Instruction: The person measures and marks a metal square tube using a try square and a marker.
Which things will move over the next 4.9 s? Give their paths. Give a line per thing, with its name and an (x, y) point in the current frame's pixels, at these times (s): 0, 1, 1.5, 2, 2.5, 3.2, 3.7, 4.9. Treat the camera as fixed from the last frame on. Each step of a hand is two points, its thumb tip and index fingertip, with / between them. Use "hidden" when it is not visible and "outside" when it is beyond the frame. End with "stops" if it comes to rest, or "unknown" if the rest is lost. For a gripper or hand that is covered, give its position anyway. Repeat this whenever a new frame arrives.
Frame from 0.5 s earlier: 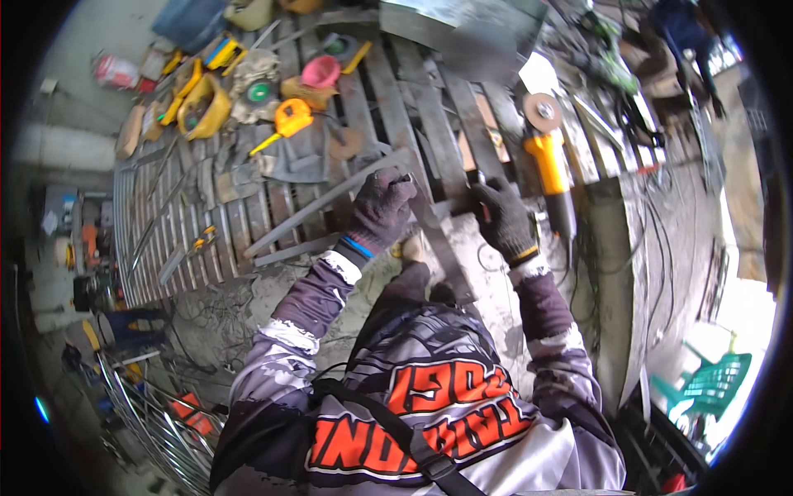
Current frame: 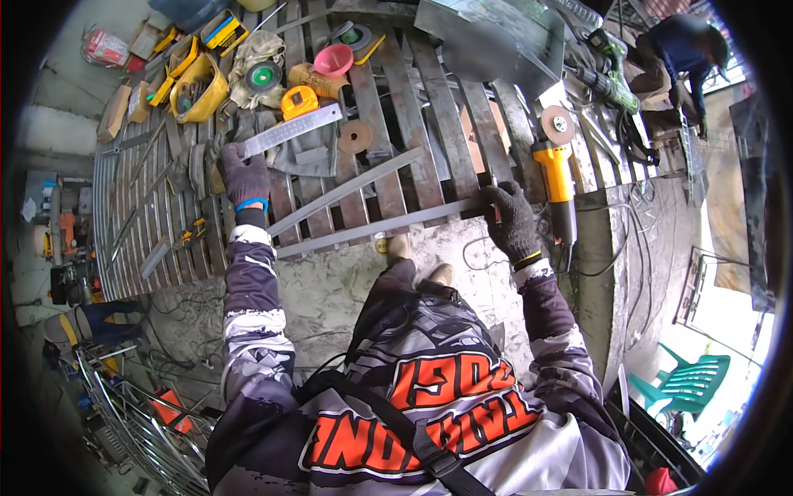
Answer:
gray metal square tube: (378, 227) (384, 245) stops
steel try square: (283, 131) (297, 131) (297, 131) (297, 131) (297, 131) (308, 126) (324, 127) (305, 173)
marker with red cap: (496, 213) (461, 215) (411, 220) (352, 171) (244, 135) (234, 138) stops
left hand: (254, 149)/(241, 146) (391, 157)/(392, 153) (398, 223)/(398, 214) (326, 183)/(322, 181) (240, 155)/(237, 157) (288, 150)/(274, 121) (297, 149)/(288, 123) (274, 190)/(261, 173)
right hand: (490, 209)/(487, 191) (470, 234)/(470, 216) (435, 232)/(430, 219) (413, 196)/(409, 167) (472, 231)/(470, 220) (400, 204)/(396, 191) (353, 148)/(367, 147) (308, 128)/(308, 99)

